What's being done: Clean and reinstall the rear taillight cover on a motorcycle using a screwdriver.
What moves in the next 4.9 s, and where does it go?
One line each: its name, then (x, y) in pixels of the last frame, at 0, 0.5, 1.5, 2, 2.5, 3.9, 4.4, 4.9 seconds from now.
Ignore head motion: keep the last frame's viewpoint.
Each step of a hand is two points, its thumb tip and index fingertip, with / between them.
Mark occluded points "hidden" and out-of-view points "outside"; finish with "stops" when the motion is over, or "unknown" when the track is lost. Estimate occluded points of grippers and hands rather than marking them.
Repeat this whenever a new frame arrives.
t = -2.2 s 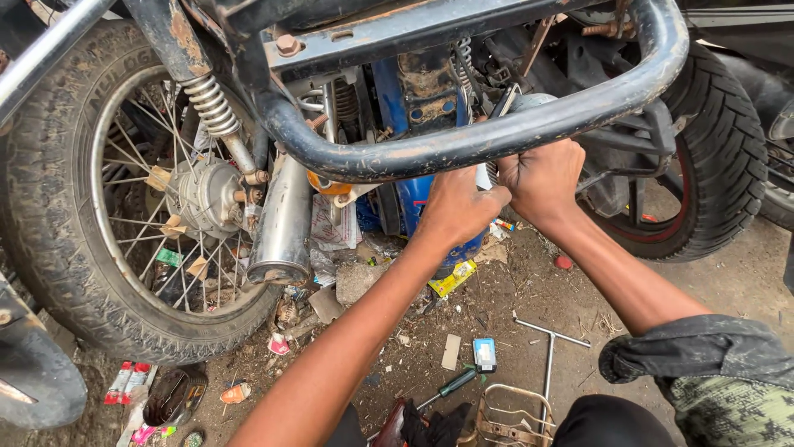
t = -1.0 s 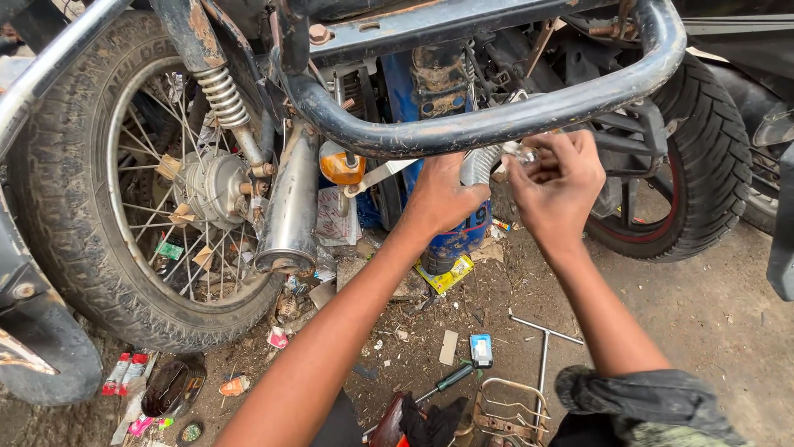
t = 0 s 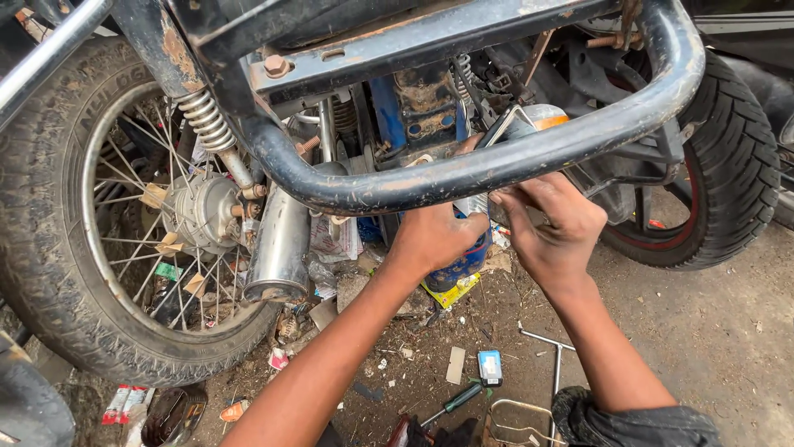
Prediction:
chrome taillight reflector housing: (481, 186) (484, 194) (482, 176) (488, 156) (488, 121) hidden (574, 111) (591, 133)
left hand: (480, 214)/(474, 133) (478, 216)/(477, 139) (473, 212)/(467, 168) (460, 169)/(440, 111) (451, 159)/(399, 70) (424, 139)/(423, 129) (428, 126)/(395, 71) (404, 108)/(408, 84)
right hand: (498, 191)/(513, 183) (504, 189)/(510, 172) (539, 167)/(556, 166) (523, 157)/(546, 119) (539, 109)/(543, 80) unknown

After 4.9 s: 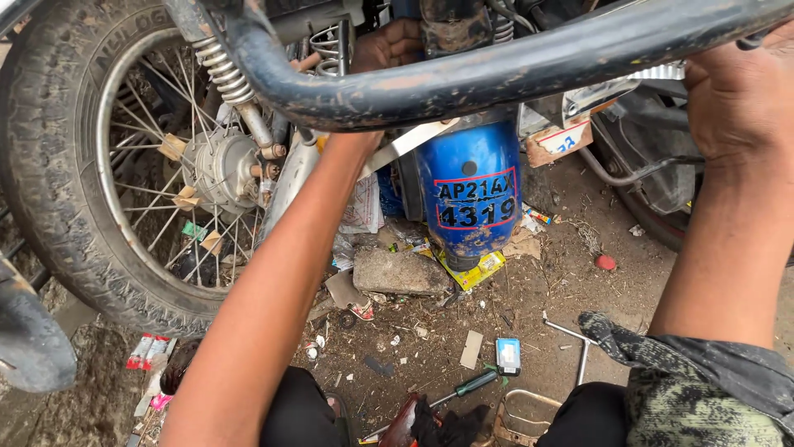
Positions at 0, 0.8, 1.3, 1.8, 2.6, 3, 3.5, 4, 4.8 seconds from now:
chrome taillight reflector housing: (627, 82) (621, 93) (611, 90) (621, 88) (612, 72) (619, 93) (615, 100) (616, 101) (557, 92)
left hand: (427, 57)/(433, 33) (454, 74)/(445, 70) (428, 77)/(426, 68) (405, 91)/(411, 82) (428, 371)/(433, 367) (417, 319)/(424, 312) (398, 94)/(396, 88) (378, 94)/(370, 83) (408, 335)/(395, 329)
right hand: (684, 29)/(708, 9) (677, 34)/outside (675, 50)/(686, 19) (684, 40)/(693, 8) (689, 33)/(728, 13) (682, 51)/(697, 30) (683, 57)/(691, 18) (683, 61)/(692, 28) (641, 76)/(665, 58)

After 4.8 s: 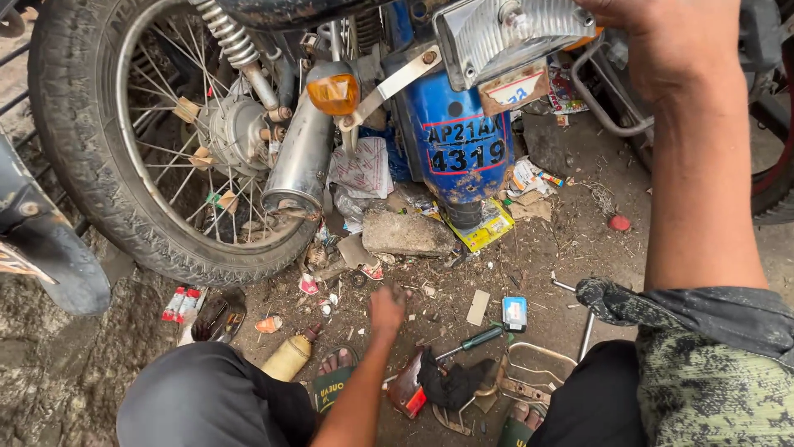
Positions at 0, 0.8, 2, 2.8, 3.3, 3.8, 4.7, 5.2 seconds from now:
red taillight cover: (406, 386) (406, 386) (406, 386) (406, 386) (406, 386) (398, 371) (415, 249) (364, 6)
chrome taillight reflector housing: (511, 31) (551, 31) (406, 13) (399, 16) hidden hidden (456, 32) (456, 32)
left hand: (410, 293)/(398, 288) (372, 97)/(371, 90) (378, 54)/outside (381, 58)/outside unknown
right hand: (585, 8)/outside outside (455, 1)/outside (473, 72)/outside (559, 252)/(551, 234) (422, 374)/(399, 343) (485, 281)/(516, 184) (453, 104)/(439, 15)

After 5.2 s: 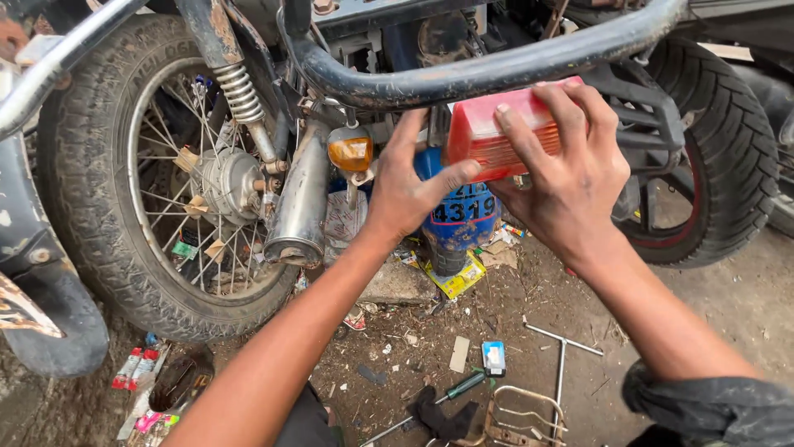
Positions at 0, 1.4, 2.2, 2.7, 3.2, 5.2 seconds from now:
red taillight cover: (511, 129) (463, 112) (503, 112) (511, 116) (490, 98) hidden
black cleaning rag: (443, 416) (443, 416) (443, 416) (443, 416) (443, 416) (441, 397)
left hand: (479, 165)/(441, 96) (476, 155)/(437, 87) (477, 153)/(440, 90) (451, 128)/(446, 112) (443, 94)/(437, 77) unknown
right hand: (491, 180)/(500, 119) (467, 164)/(474, 114) (526, 146)/(525, 103) (533, 130)/(531, 110) (509, 151)/(574, 68) (456, 395)/(451, 378)

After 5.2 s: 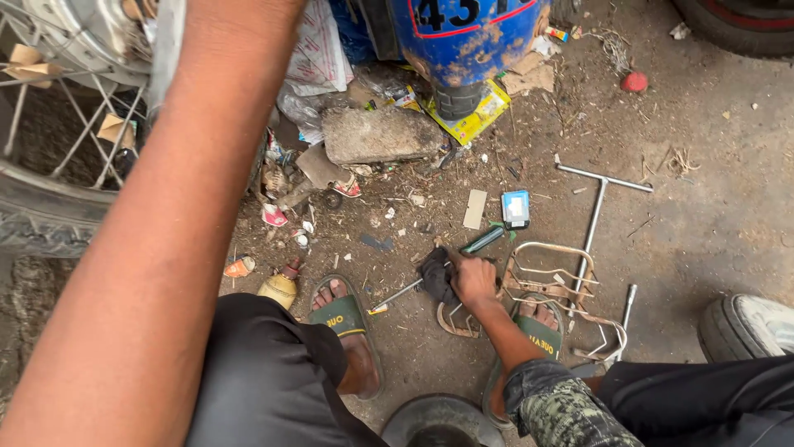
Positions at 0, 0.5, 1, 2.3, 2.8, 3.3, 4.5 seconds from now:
green-handled screwdriver: (464, 252) (464, 252) (464, 252) (464, 252) (464, 252) (464, 252) (465, 228)
small metal screw: hidden (443, 266) (452, 183) outside outside outside outside
right hand: (454, 271)/(449, 254) (454, 271)/(451, 254) (455, 191)/(461, 179) outside outside (402, 5)/(471, 40) (469, 214)/(489, 207)

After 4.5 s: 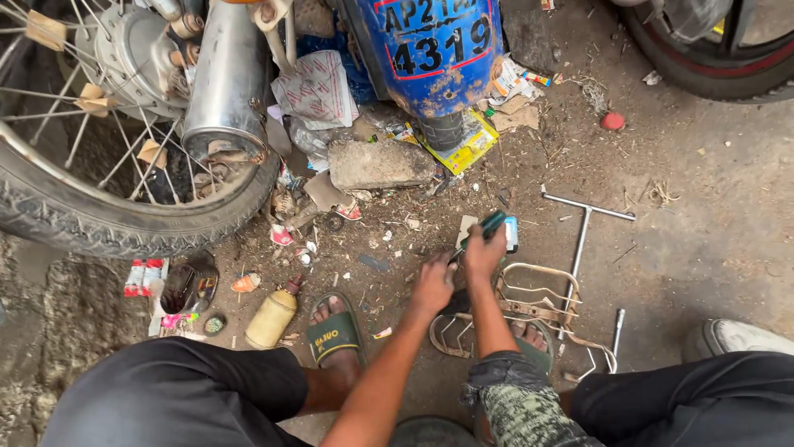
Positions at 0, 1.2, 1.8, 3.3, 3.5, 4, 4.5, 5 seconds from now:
green-handled screwdriver: (469, 242) (548, 215) (500, 269) (568, 326) outside hidden hidden hidden
left hand: (449, 270)/(453, 259) (467, 274)/(474, 271) (403, 227)/(401, 224) (490, 222)/(504, 224) (581, 253)/(616, 263) (545, 97)/(590, 87) (520, 81)/(557, 74) (491, 63)/(534, 52)
right hand: (473, 229)/(493, 222) (605, 180)/(621, 177) (557, 256)/(573, 261) (659, 279)/(685, 282) outside outside outside outside

